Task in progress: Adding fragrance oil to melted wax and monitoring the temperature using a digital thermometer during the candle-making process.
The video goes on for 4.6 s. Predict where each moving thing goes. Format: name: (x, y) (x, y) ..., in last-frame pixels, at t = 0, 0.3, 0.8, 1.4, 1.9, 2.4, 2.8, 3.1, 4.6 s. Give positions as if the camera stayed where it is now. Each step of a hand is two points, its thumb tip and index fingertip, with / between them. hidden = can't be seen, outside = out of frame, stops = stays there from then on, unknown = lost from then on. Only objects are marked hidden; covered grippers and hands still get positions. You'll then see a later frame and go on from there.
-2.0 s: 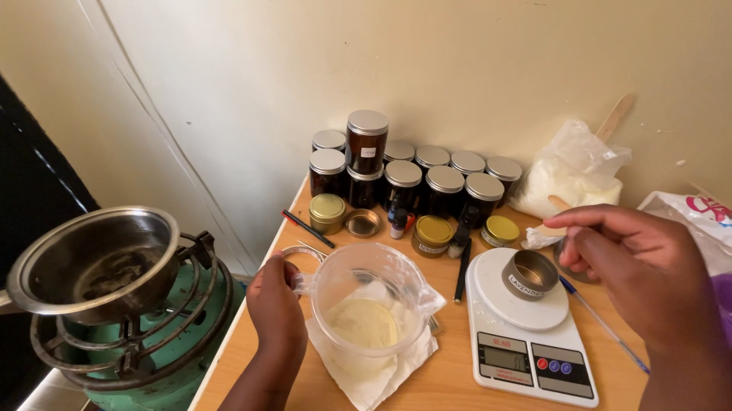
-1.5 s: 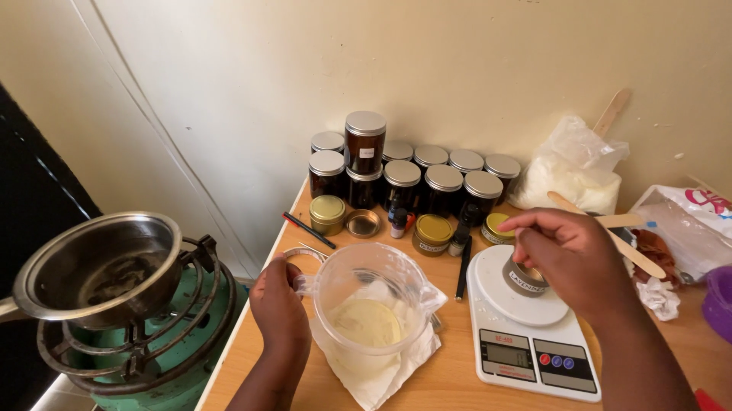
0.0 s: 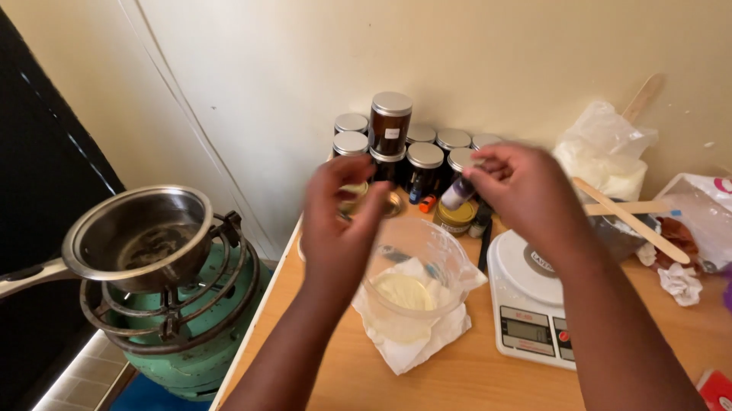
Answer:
small fragrance oil bottle with purple label: (455, 195) (423, 213) (380, 248) (384, 238) (382, 230) (378, 229) (378, 228) (384, 232) (390, 240)
small black bottle cap: (468, 180) (449, 200) (397, 241) (408, 235) (406, 228) (417, 221) (435, 210) (440, 208) (431, 213)
left hand: (379, 188)/(362, 167) (431, 221)/(420, 203) (355, 230)/(351, 262) (364, 224)/(373, 231) (364, 222)/(374, 218) (354, 217)/(368, 220) (358, 220)/(365, 215) (370, 225)/(375, 221) (383, 231)/(384, 210)
right hand: (467, 175)/(464, 166) (450, 175)/(455, 206) (399, 215)/(406, 241) (413, 220)/(406, 224) (418, 227)/(409, 220) (424, 236)/(422, 210) (443, 223)/(438, 197) (449, 219)/(444, 194) (441, 222)/(433, 200)

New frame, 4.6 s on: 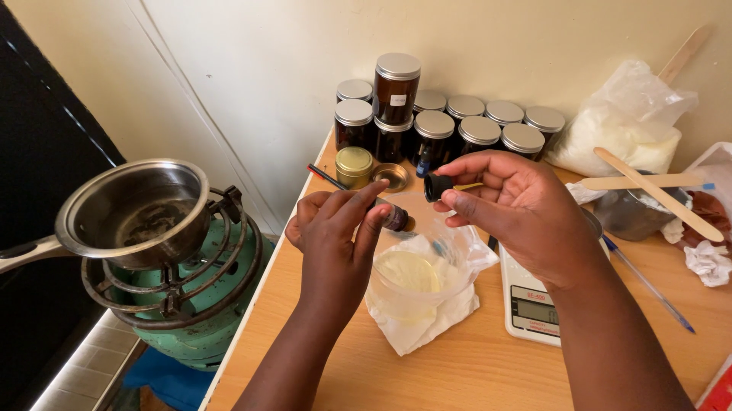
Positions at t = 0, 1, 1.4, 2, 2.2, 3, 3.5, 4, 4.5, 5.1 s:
small fragrance oil bottle with purple label: (392, 217) (390, 214) (389, 216) (386, 215) (387, 218) (381, 201) (396, 211) (389, 209) (401, 217) hidden
small black bottle cap: (437, 187) (437, 187) (438, 187) (438, 186) (438, 186) (426, 195) (433, 202) (429, 198) (436, 204) hidden
left hand: (384, 207)/(386, 183) (381, 204)/(384, 194) (383, 203)/(383, 200) (383, 204)/(382, 202) (384, 205)/(383, 202) (353, 192)/(366, 185) (402, 228)/(386, 197) (398, 223)/(383, 199) (411, 244)/(386, 197) (342, 195)/(363, 220)
right hand: (448, 196)/(439, 173) (448, 197)/(440, 173) (449, 196)/(440, 173) (451, 195)/(442, 171) (451, 196)/(442, 172) (430, 209)/(427, 182) (446, 182)/(440, 213) (455, 201)/(440, 198) (443, 176)/(460, 226) (416, 179)/(432, 189)

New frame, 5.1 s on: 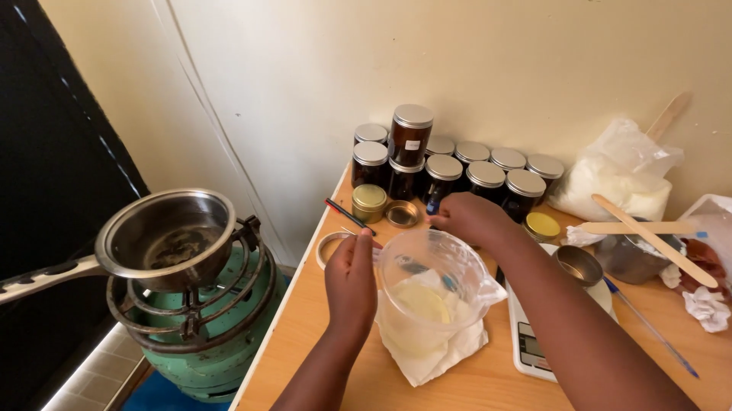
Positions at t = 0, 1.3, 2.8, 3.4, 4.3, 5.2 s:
clear plastic measuring jug: (430, 292) (457, 220) (455, 238) (470, 246) (463, 236) (472, 244)
left hand: (368, 232)/(385, 255) (384, 157)/(387, 187) (392, 171)/(396, 191) (403, 180)/(405, 199) (392, 171)/(398, 193) (406, 172)/(415, 200)
right hand: (432, 219)/(445, 228) (580, 207)/(556, 218) (579, 206)/(557, 222) (592, 201)/(571, 225) (617, 198)/(596, 214) (627, 198)/(602, 219)

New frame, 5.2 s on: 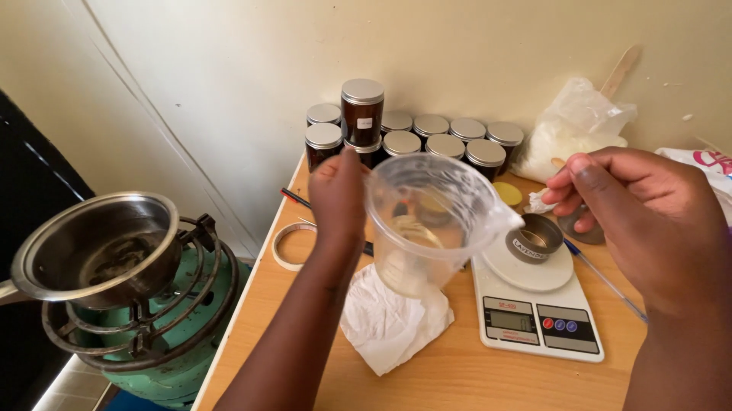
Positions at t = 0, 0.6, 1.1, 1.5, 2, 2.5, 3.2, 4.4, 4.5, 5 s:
clear plastic measuring jug: (427, 224) (408, 200) (405, 205) (383, 198) (394, 207) (405, 214) (392, 196) (417, 219) stops
left hand: (352, 153)/(364, 182) (319, 140)/(326, 176) (318, 143)/(325, 177) (306, 159)/(307, 173) (321, 159)/(310, 176) (327, 165)/(333, 176) (307, 149)/(315, 175) (343, 156)/(351, 182) stops
right hand: (576, 161)/(554, 186) (521, 188)/(501, 180) (511, 215)/(503, 172) (517, 227)/(516, 166) (510, 224)/(510, 201) (526, 219)/(519, 198) (510, 224)/(505, 206) (471, 243)/(487, 165) (467, 242)/(482, 163) (460, 237)/(493, 148)

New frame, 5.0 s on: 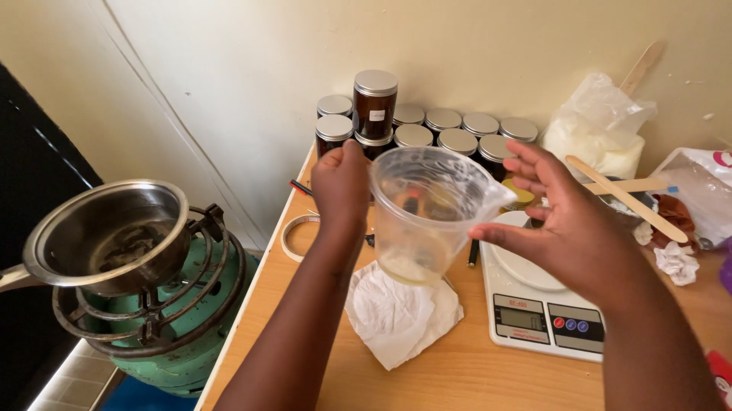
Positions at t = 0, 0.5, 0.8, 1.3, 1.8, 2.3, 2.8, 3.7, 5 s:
clear plastic measuring jug: (426, 212) (429, 227) (421, 196) (430, 201) (431, 208) (436, 220) (430, 221) (425, 235) (417, 234)
left hand: (354, 152)/(359, 175) (363, 161)/(364, 177) (344, 143)/(352, 165) (354, 145)/(352, 169) (360, 148)/(355, 172) (372, 156)/(360, 175) (367, 158)/(355, 171) stops
right hand: (477, 233)/(512, 143) (471, 246)/(506, 141) (472, 221)/(537, 112) (482, 221)/(529, 119) (483, 227)/(514, 129) (487, 239)/(499, 144) (481, 236)/(498, 141) (479, 229)/(499, 143) (465, 250)/(486, 150)

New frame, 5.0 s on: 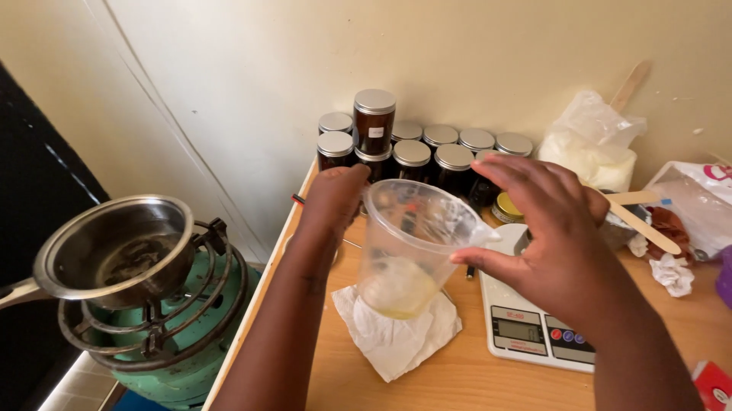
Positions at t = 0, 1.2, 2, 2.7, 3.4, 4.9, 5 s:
clear plastic measuring jug: (414, 247) (418, 251) (425, 229) (423, 246) (430, 233) (417, 254) (420, 244)
left hand: (363, 179)/(344, 190) (366, 185)/(352, 196) (367, 167)/(349, 182) (371, 167)/(360, 181) (371, 168)/(356, 183) (374, 172)/(359, 188) (367, 168)/(354, 182)
right hand: (459, 263)/(477, 167) (464, 259)/(494, 152) (467, 248)/(511, 138) (466, 256)/(516, 142) (466, 246)/(513, 142) (450, 273)/(508, 150) (449, 259)/(514, 143)

